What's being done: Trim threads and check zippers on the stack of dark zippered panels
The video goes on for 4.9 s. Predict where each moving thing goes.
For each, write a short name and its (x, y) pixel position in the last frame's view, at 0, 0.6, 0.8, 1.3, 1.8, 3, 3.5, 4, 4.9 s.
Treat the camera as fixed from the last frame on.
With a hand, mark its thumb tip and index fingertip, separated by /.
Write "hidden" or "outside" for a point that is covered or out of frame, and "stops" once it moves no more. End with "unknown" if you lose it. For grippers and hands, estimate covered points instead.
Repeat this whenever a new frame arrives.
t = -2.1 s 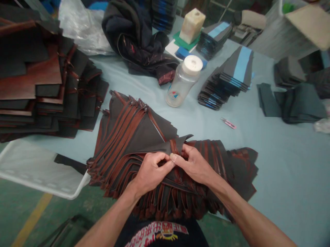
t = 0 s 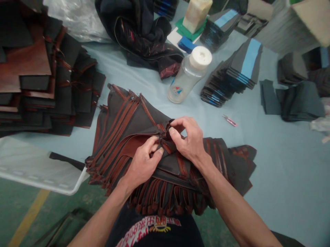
dark panel with brown zipper trim: (154, 133) (153, 136) (154, 136) (157, 143) (163, 148) (161, 147) (162, 145) (159, 143) (157, 141)
left hand: (162, 149)/(166, 137) (161, 155)/(165, 148) (161, 157)/(166, 150) (166, 157)/(169, 158) (171, 160)/(174, 164) (173, 160)/(171, 163) (173, 156)/(170, 162) unknown
right hand: (171, 129)/(170, 131) (164, 130)/(164, 137) (162, 124)/(169, 134) (175, 125)/(172, 124) (173, 142)/(177, 158) (165, 146)/(170, 154) (178, 145)/(181, 158) (178, 144)/(174, 156) (167, 146)/(176, 158)

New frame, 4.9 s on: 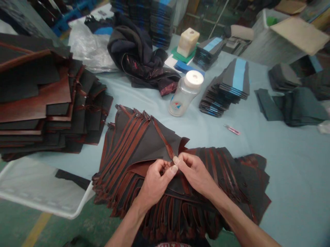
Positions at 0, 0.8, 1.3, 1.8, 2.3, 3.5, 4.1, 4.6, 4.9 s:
dark panel with brown zipper trim: (162, 154) (169, 184) stops
dark panel with brown zipper trim: (153, 139) (154, 145) (157, 147) (158, 150) (160, 158) (159, 156) stops
left hand: (175, 164)/(172, 173) (147, 147)/(148, 149) (146, 140)/(153, 134) (166, 164)/(169, 160) (170, 173)/(169, 169) (172, 169)/(169, 168) (178, 162)/(168, 176) (170, 162)/(167, 171) (169, 161)/(166, 171)
right hand: (172, 158)/(182, 171) (159, 131)/(158, 126) (160, 138)/(163, 143) (172, 162)/(167, 157) (166, 157)/(177, 168) (166, 156)/(176, 165) (169, 152)/(177, 163) (170, 152)/(178, 165) (170, 160)/(178, 169)

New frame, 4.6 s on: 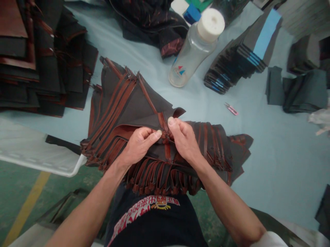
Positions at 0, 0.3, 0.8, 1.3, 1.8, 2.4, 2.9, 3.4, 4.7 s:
dark panel with brown zipper trim: (152, 123) (151, 122) (151, 122) (148, 127) (146, 148) (146, 148) hidden hidden hidden
dark panel with brown zipper trim: (141, 105) (141, 105) (141, 105) (141, 105) (144, 118) (148, 106) (141, 120) (141, 126) (137, 126)
left hand: (162, 131)/(159, 141) (162, 130)/(158, 141) (166, 137)/(159, 139) (165, 140)/(162, 147) (129, 121)/(132, 117) (146, 101)/(144, 109) (149, 133)/(145, 141) (155, 145)/(152, 153) (153, 146)/(148, 153)
right hand: (164, 120)/(171, 135) (163, 130)/(170, 139) (167, 127)/(171, 138) (165, 104)/(166, 113) (147, 95)/(146, 88) (156, 99)/(155, 106) (154, 108)/(162, 116) (149, 115)/(156, 118) unknown

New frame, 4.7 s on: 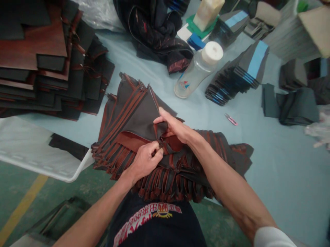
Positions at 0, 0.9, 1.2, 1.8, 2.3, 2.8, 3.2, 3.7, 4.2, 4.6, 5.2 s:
dark panel with brown zipper trim: (147, 130) (154, 129) (154, 129) (155, 130) (154, 130) (154, 129) (154, 129) (154, 131) (152, 128) (153, 125) (149, 131)
dark panel with brown zipper trim: (144, 110) (144, 110) (144, 110) (144, 110) (144, 110) (144, 110) (144, 110) (144, 110) (144, 110) (144, 110) (152, 111)
left hand: (162, 150)/(157, 156) (160, 142)/(164, 144) (160, 141)/(164, 144) (167, 143)/(161, 146) (167, 142)/(160, 150) (162, 134)/(155, 151) (158, 133)/(157, 149) (164, 144)/(159, 151) (161, 142)/(155, 151) (152, 127)/(145, 132) (145, 98)/(143, 96)

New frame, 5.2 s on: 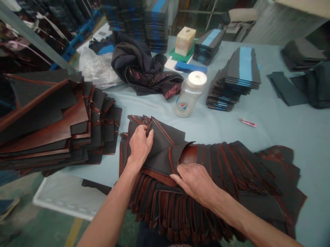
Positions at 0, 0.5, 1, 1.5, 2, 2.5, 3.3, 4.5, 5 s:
dark panel with brown zipper trim: (161, 162) (169, 166) (169, 166) hidden hidden hidden hidden hidden hidden
dark panel with brown zipper trim: (159, 141) (175, 142) (177, 157) (175, 159) (167, 155) stops
left hand: (151, 131)/(148, 130) (169, 139)/(168, 146) (171, 162)/(174, 163) (175, 167)/(175, 163) (175, 168)/(173, 165) (186, 171)/(183, 164) (184, 167)/(180, 160) (179, 161)/(180, 167) (175, 160)/(178, 168)
right hand: (172, 172)/(180, 179) (176, 171)/(193, 169) (183, 159)/(182, 160) (183, 165)/(184, 167) (180, 169)/(168, 163) (182, 163)/(181, 161) (180, 161)/(174, 155) (179, 168)/(184, 164) (178, 164)/(181, 163)

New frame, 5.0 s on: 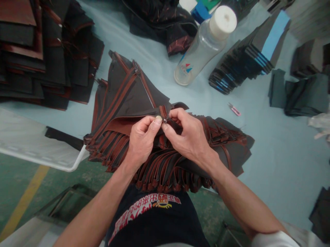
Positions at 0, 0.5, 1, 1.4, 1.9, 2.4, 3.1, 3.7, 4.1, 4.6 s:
dark panel with brown zipper trim: (153, 113) (154, 114) (154, 113) (152, 114) (151, 113) (152, 114) (153, 117) (153, 120) (152, 120) (147, 122)
left hand: (163, 117)/(163, 128) (164, 124)/(164, 125) (160, 118)/(162, 127) (165, 115)/(161, 130) (165, 113)/(162, 129) (167, 119)/(161, 127) (163, 120)/(160, 133) (172, 133)/(164, 140) (170, 134)/(162, 139) (166, 132)/(162, 146)
right hand: (164, 124)/(167, 123) (166, 124)/(170, 123) (165, 125)/(165, 128) (163, 125)/(166, 130) (165, 123)/(171, 131) (163, 123)/(169, 126) (166, 128)/(169, 132) (165, 125)/(176, 136) (165, 118)/(174, 135) (162, 83)/(158, 88)

